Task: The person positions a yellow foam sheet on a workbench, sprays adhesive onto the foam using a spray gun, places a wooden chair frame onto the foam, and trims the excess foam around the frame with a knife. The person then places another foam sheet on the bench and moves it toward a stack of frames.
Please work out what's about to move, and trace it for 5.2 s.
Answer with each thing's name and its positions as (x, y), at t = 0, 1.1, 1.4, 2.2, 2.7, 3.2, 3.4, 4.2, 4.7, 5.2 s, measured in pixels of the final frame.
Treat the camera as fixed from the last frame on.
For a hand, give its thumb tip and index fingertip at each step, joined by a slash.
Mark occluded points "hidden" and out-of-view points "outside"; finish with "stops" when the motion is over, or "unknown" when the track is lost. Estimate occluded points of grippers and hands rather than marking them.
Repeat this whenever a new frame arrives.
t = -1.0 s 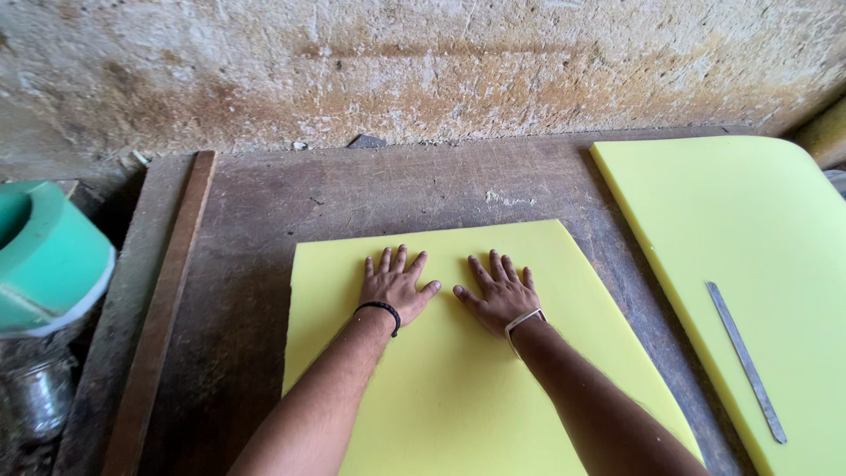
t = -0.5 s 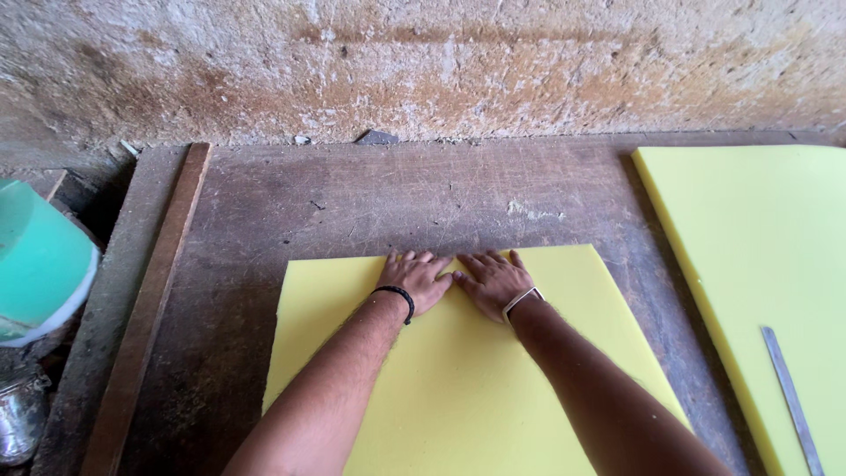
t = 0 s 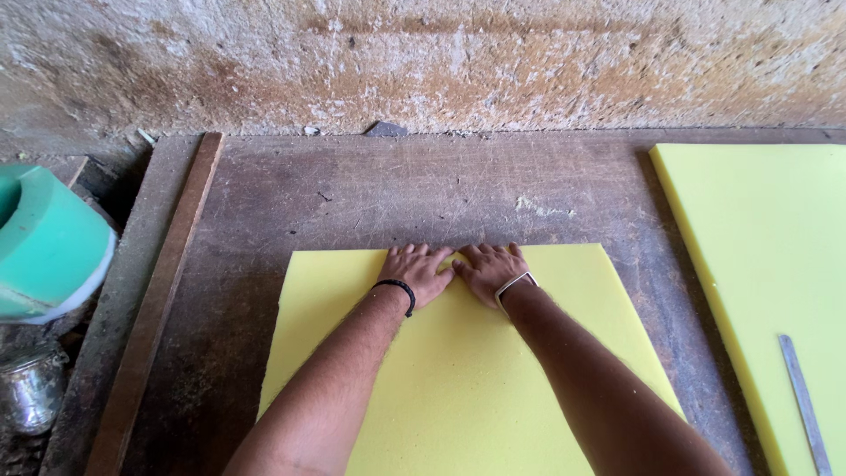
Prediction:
long flat metal blade: (806, 410) (806, 410) (806, 410) (806, 410) (806, 410) (806, 410) (806, 410) (728, 394) (462, 308) (229, 366)
left hand: (451, 271)/(446, 246) (361, 258)/(333, 237) (413, 329)/(375, 282) (442, 352)/(409, 290) (451, 375)/(440, 312) (444, 364)/(425, 306) (528, 409)/(491, 339) outside/(618, 413) (467, 398)/(469, 393) (235, 411)/(249, 407)
right hand: (455, 264)/(464, 248) (453, 261)/(463, 243) (443, 260)/(455, 242) (462, 372)/(483, 324) outside/(507, 457) outside outside/(677, 447) (730, 467)/(731, 453) (494, 455)/(488, 429) (404, 459)/(413, 433)

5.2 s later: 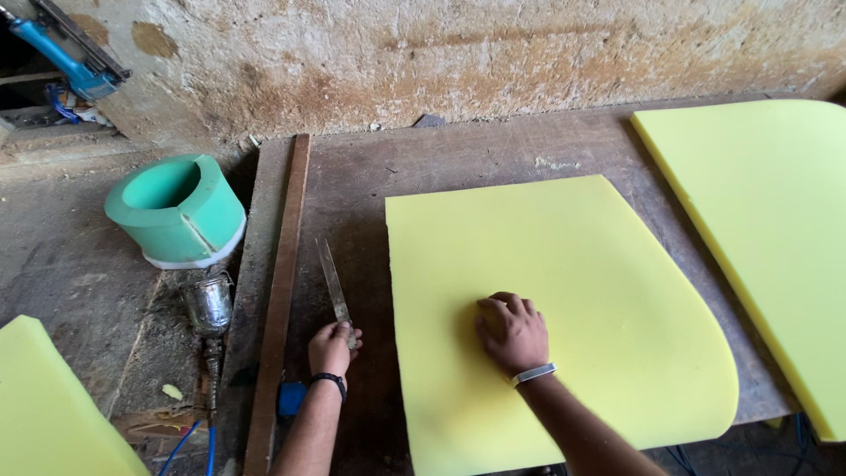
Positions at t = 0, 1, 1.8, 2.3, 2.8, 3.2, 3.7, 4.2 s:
yellow foam sheet: (542, 311) (522, 320) (633, 416) outside hidden hidden hidden hidden
left hand: (348, 314)/(355, 315) (389, 314)/(368, 322) (497, 292)/(500, 305) outside unknown
right hand: (479, 321)/(482, 305) (650, 284)/(668, 300) outside unknown

